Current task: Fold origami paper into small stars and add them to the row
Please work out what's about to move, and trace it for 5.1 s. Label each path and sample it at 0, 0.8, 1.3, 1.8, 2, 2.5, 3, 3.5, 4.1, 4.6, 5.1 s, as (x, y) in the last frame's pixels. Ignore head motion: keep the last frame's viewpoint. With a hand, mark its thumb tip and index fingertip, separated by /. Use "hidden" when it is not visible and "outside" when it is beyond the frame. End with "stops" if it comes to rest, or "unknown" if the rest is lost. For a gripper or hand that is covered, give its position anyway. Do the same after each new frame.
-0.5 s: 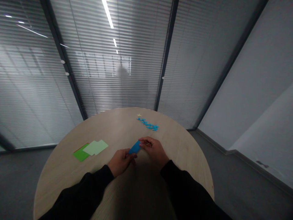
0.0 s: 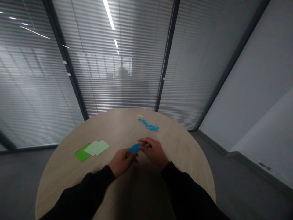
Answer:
left hand: (138, 152)/(137, 160) (134, 146)/(136, 149) (129, 144)/(130, 138) (134, 148)/(133, 142) (134, 149)/(134, 145) (135, 150)/(135, 155) (135, 150)/(135, 157) (135, 150)/(134, 151) (130, 144)/(130, 148) (133, 144)/(133, 149) (135, 146)/(134, 154)
right hand: (140, 147)/(138, 142) (144, 150)/(139, 147) (139, 148)/(140, 148) (137, 149)/(140, 146) (137, 148)/(137, 143) (137, 147)/(139, 151) (137, 147)/(138, 151) (139, 144)/(140, 148) stops

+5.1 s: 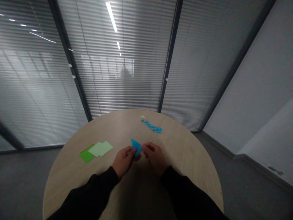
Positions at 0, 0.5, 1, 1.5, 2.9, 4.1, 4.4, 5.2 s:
blue origami paper: (136, 147) (137, 145) (137, 145) (133, 148) (132, 154) (133, 152) (134, 152) (139, 147)
left hand: (138, 148)/(137, 155) (140, 152)/(139, 157) (137, 147)/(138, 157) (131, 144)/(131, 152) (131, 145)/(132, 148) (133, 144)/(133, 151) (132, 145)/(132, 148) (139, 153)/(138, 142)
right hand: (142, 146)/(142, 150) (143, 144)/(143, 148) (142, 144)/(142, 148) (139, 149)/(139, 152) (135, 158)/(137, 161) (135, 156)/(136, 161) (135, 156)/(138, 162) (139, 151)/(142, 154)

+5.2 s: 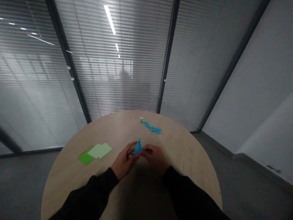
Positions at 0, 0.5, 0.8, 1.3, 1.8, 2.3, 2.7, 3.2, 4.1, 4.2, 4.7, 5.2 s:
blue origami paper: (138, 148) (136, 148) (136, 146) (136, 146) (135, 150) (137, 153) (137, 154) (138, 154) (138, 151) (137, 152) (134, 155) (132, 154)
left hand: (138, 154)/(137, 143) (132, 147)/(130, 138) (131, 147)/(131, 138) (135, 153)/(134, 153) (137, 152)/(134, 147) (137, 152)/(137, 148) (137, 151)/(137, 149) (136, 151)/(136, 149) (129, 144)/(130, 147) (129, 143)/(131, 144) (131, 145)/(132, 150) (130, 146)/(131, 149)
right hand: (139, 152)/(141, 155) (143, 149)/(145, 148) (145, 150)/(140, 148) (140, 153)/(140, 151) (138, 154)/(139, 145) (139, 151)/(139, 155) (139, 150)/(140, 154) (140, 149)/(141, 153) (141, 148)/(143, 152) (141, 148)/(142, 152) (138, 152)/(139, 156) (135, 157)/(137, 160)

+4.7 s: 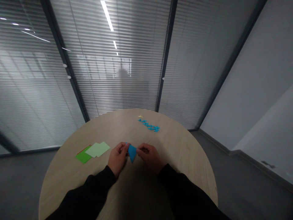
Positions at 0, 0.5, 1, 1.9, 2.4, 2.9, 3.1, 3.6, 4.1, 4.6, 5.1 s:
blue origami paper: (132, 153) (130, 152) (131, 152) (137, 145) (132, 148) (133, 150) (135, 148) (139, 150) (136, 145) stops
left hand: (130, 144)/(130, 148) (129, 144)/(130, 147) (129, 144)/(130, 149) (137, 150)/(135, 158) (130, 145)/(131, 151) (132, 148)/(132, 154) (133, 148)/(131, 156) (135, 151)/(132, 161) (132, 148)/(130, 157) (136, 153)/(133, 138) (134, 149)/(130, 136)
right hand: (136, 150)/(138, 154) (133, 155)/(135, 158) (135, 153)/(137, 156) (142, 147)/(144, 149) (137, 150)/(139, 153) (134, 153)/(135, 156) (135, 151)/(137, 154) (137, 148)/(140, 154) (138, 148)/(138, 152) (136, 150)/(142, 154) (138, 148)/(143, 153)

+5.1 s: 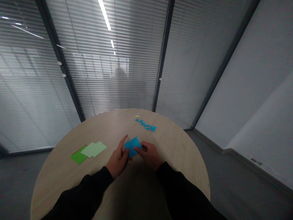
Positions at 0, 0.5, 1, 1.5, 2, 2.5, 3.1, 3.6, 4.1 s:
left hand: (130, 148)/(127, 136) (129, 146)/(126, 137) (129, 145)/(129, 143) (128, 144)/(126, 146) (131, 146)/(130, 149) (130, 146)/(131, 149) (133, 149)/(133, 149) (131, 148)/(131, 146) (130, 148)/(129, 148)
right hand: (134, 148)/(140, 152) (138, 145)/(139, 141) (135, 150)/(137, 147) (131, 153)/(133, 151) (134, 148)/(134, 149) (134, 150)/(136, 152) (134, 152)/(136, 154) (132, 152)/(132, 150) (134, 148)/(135, 148)

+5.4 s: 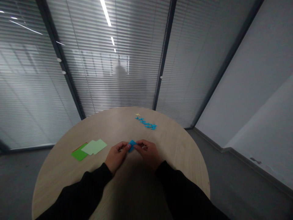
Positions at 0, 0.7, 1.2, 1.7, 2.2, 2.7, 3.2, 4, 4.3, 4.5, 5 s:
blue origami paper: (132, 145) (131, 151) (131, 144) (132, 144) (131, 143) (132, 145) (132, 145) (132, 147) (133, 148) (132, 149) (130, 144)

